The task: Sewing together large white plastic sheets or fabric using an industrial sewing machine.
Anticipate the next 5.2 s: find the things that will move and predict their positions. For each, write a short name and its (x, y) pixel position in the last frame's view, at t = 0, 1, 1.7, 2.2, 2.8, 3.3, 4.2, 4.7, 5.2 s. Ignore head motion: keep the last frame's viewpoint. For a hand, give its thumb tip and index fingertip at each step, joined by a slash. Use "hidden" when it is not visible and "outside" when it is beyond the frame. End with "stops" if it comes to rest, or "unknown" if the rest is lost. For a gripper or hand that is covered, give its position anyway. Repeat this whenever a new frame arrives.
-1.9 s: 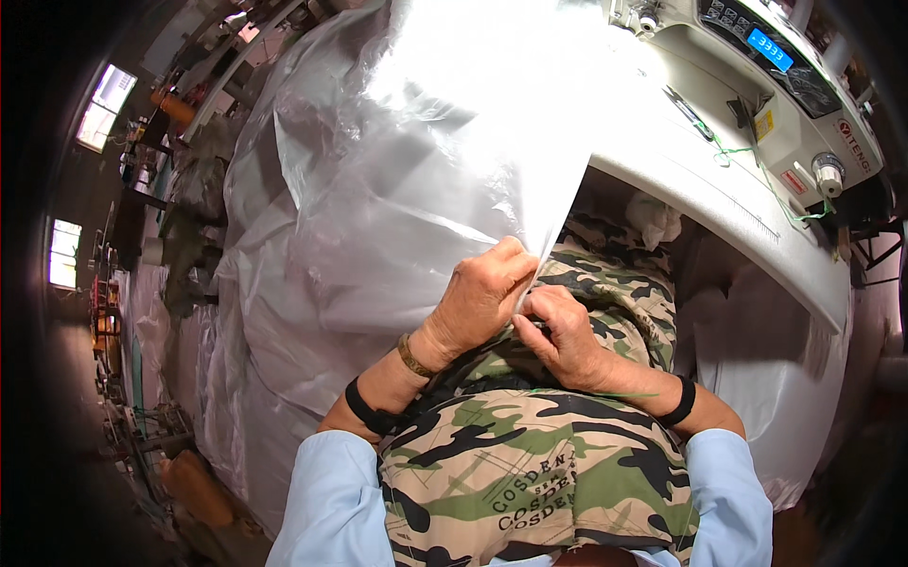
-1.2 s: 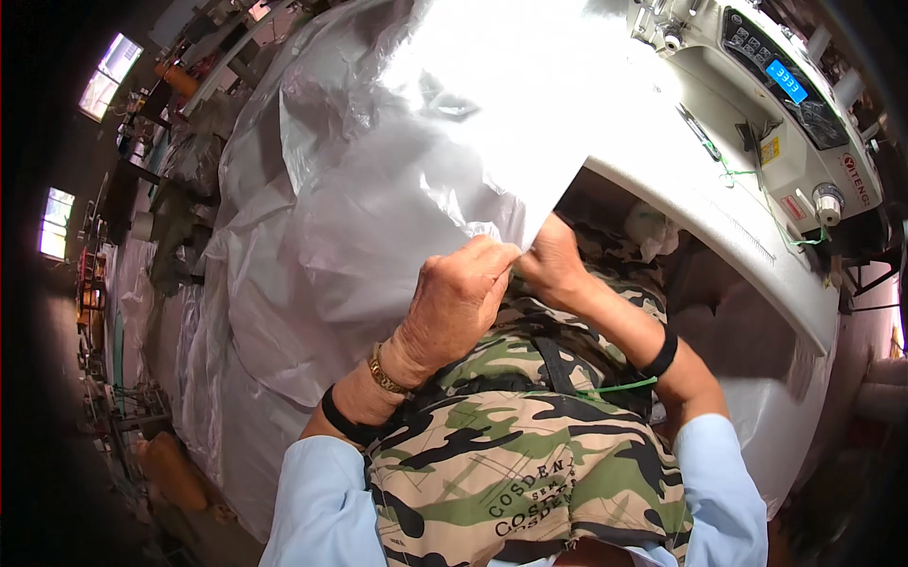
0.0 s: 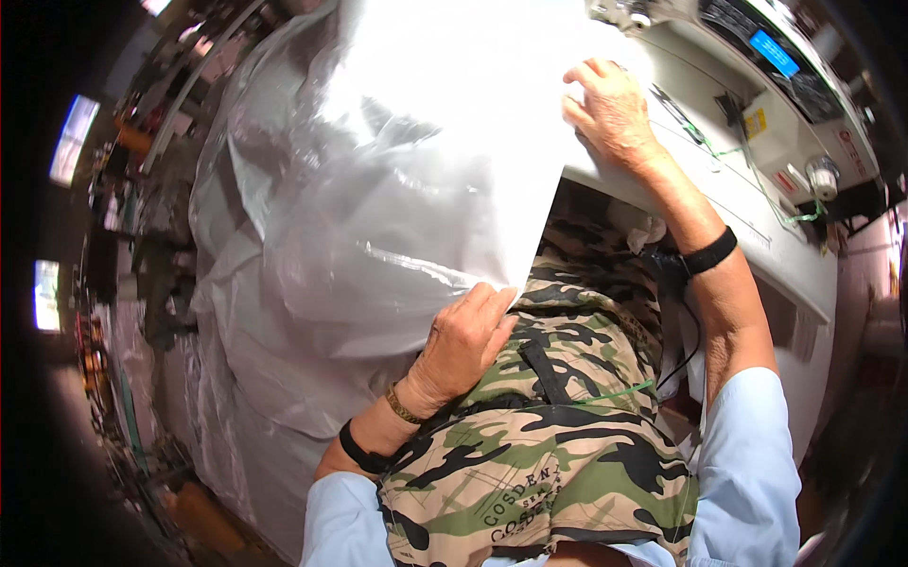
large white woven sack with clear plastic liner: (411, 191) (428, 108) (402, 143) (416, 138) (415, 140) (443, 168) (414, 152) (427, 129) (420, 146)
left hand: (507, 320)/(513, 291) (572, 128)/(570, 123) (425, 102)/(422, 85) (418, 98)/(419, 86) unknown
right hand: (570, 98)/(569, 82) (574, 97)/(583, 92) (532, 194)/(527, 192) (454, 269)/(448, 274) (469, 198)/(451, 194) (545, 315)/(526, 311) (530, 309)/(504, 303) (577, 198)/(570, 162) (460, 277)/(450, 296)

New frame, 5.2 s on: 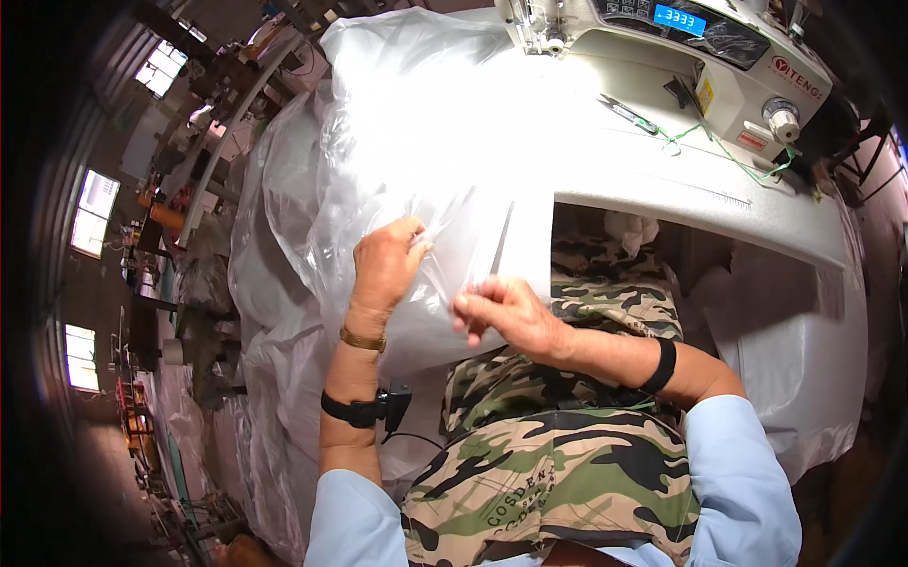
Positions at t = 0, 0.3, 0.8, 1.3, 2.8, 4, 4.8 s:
large white woven sack with clear plastic liner: (411, 198) (409, 206) (416, 227) (401, 236) (409, 166) (387, 166) (372, 175)
thread snips with green string: (630, 115) (630, 115) (630, 115) (630, 115) (630, 115) (606, 105) (523, 90)
left hand: (425, 238)/(417, 233) (510, 284)/(491, 269) (521, 286)/(518, 284) (529, 285)/(524, 285) (520, 206)/(520, 195) (513, 95)/(510, 94) (490, 109)/(488, 106)
right hand: (458, 297)/(455, 316) (466, 352)/(465, 365) (535, 311)/(543, 302) (520, 344)/(532, 339) (533, 146)/(541, 115) (618, 122)/(620, 119) (526, 107)/(538, 104)

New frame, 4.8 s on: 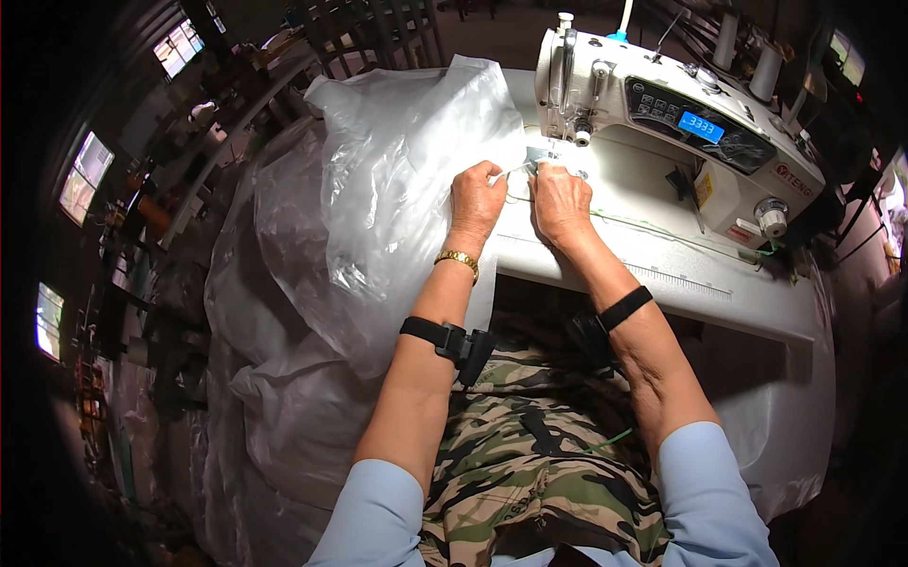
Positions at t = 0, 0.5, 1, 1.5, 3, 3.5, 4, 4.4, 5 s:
large white woven sack with clear plastic liner: (376, 227) (374, 240) (373, 297) (374, 339) (355, 425) (321, 396) (298, 398) (342, 390) (298, 365)
thread snips with green string: (539, 170) (609, 182) hidden hidden (631, 196) stops
left hand: (500, 180)/(498, 175) (511, 181)/(505, 177) (386, 390)/(375, 376) (417, 419)/(375, 438) (239, 452)/(245, 415) (138, 361)/(142, 317) (78, 355)/(95, 277) (293, 273)/(278, 183) unknown
right hand: (535, 182)/(546, 180) (598, 196)/(607, 174) (488, 214)/(490, 199) (485, 207)/(493, 187) (302, 320)/(314, 285) (361, 332)/(369, 348) (380, 346)/(375, 335) (299, 283)/(317, 274) (388, 339)/(397, 327)

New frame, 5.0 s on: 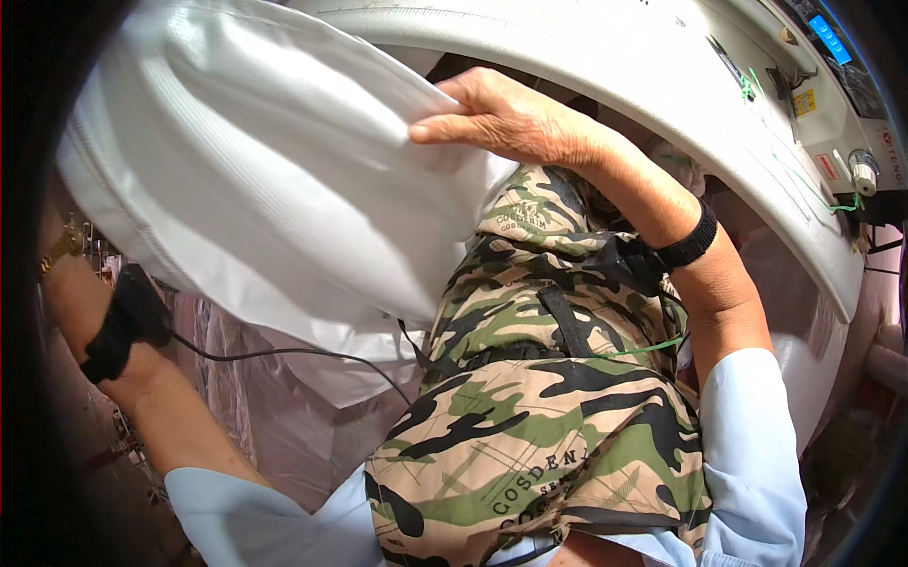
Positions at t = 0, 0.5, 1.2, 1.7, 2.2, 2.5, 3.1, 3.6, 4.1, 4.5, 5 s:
large white woven sack with clear plastic liner: (277, 184) (357, 197) (301, 210) (280, 204) (361, 212) (349, 150) (555, 160) (621, 245) (626, 227) (627, 238) (638, 158)
white woven plastic sheet: (809, 361) (809, 361) (809, 361) (809, 361) (809, 361) (809, 361) (809, 361) (809, 361) (809, 361) (809, 361) (841, 397)
right hand: (409, 141)/(423, 134) (362, 45)/(402, 55) (478, 155)/(478, 134) (473, 144)/(487, 128) (568, 153)/(587, 129) (596, 121)/(605, 108) (650, 93)/(671, 91) (664, 202)/(658, 208) (717, 359)/(716, 364) (728, 377)/(722, 377) (815, 442)/(802, 433)

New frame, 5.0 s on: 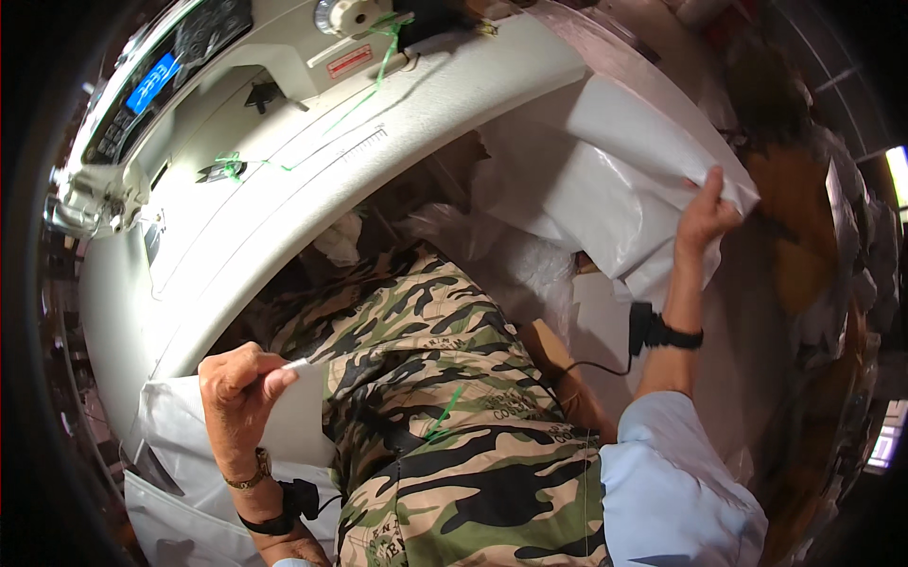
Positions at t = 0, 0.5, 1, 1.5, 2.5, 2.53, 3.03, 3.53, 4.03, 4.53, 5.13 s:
large white woven sack with clear plastic liner: (199, 454) (212, 457) (206, 467) (255, 512) (270, 508) (268, 507) (263, 529) outside (218, 545) (236, 517) (236, 518)
white woven plastic sheet: (624, 170) (601, 244) (494, 281) (333, 326) (251, 320) (250, 319) (229, 332) (249, 333) (305, 329) (366, 266) (334, 279)
left hand: (294, 365)/(274, 365) (391, 375)/(356, 288) (314, 357)/(299, 318) (147, 542)/(128, 521) (127, 469)/(123, 469) (126, 464)/(121, 461) unknown
right hand: (712, 169)/(693, 178) (417, 406)/(407, 406) (372, 374)/(351, 352) (324, 371)/(301, 321) (271, 144)/(292, 170) (263, 136)/(288, 162) (253, 124)/(271, 142) (217, 159)/(238, 174) (231, 304)/(236, 322) (268, 356)/(257, 352) (262, 375)/(265, 368)

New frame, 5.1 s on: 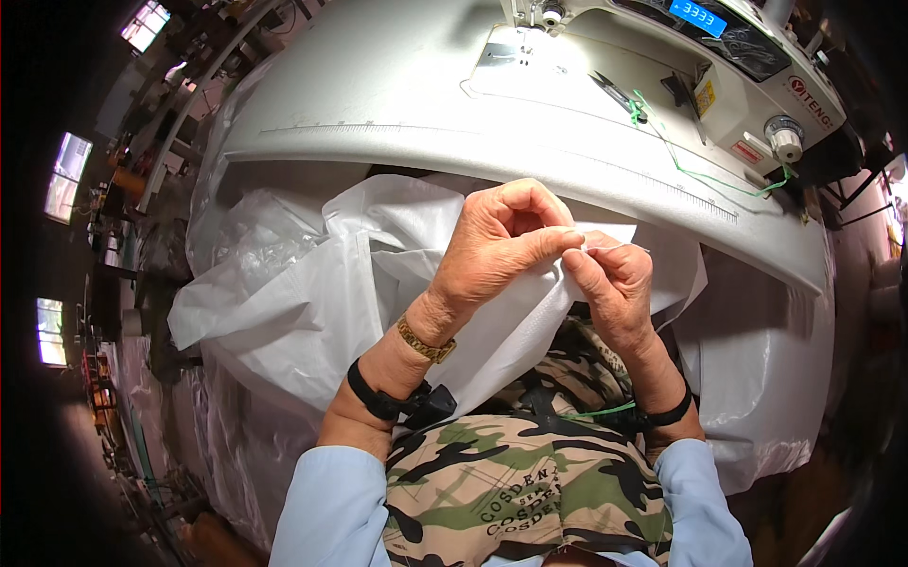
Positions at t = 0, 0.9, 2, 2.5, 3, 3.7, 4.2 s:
large white woven sack with clear plastic liner: (340, 312) (397, 319) (414, 337) (423, 336) (436, 213) (420, 301) (429, 254)
white woven plastic sheet: (624, 255) (569, 242) (590, 271) (605, 278) (456, 438) (569, 283) (624, 278)
left hand: (575, 237)/(566, 232) (463, 262)/(450, 253) (486, 230)/(474, 228) (486, 242)/(482, 241) (140, 159)/(155, 134) (571, 169)/(589, 129) (512, 131)/(510, 117)
right hand: (564, 260)/(552, 254) (603, 247)/(598, 232) (650, 438)/(655, 419) (652, 464)/(662, 443) (779, 214)/(773, 207) (578, 164)/(575, 180) (526, 284)/(529, 274)

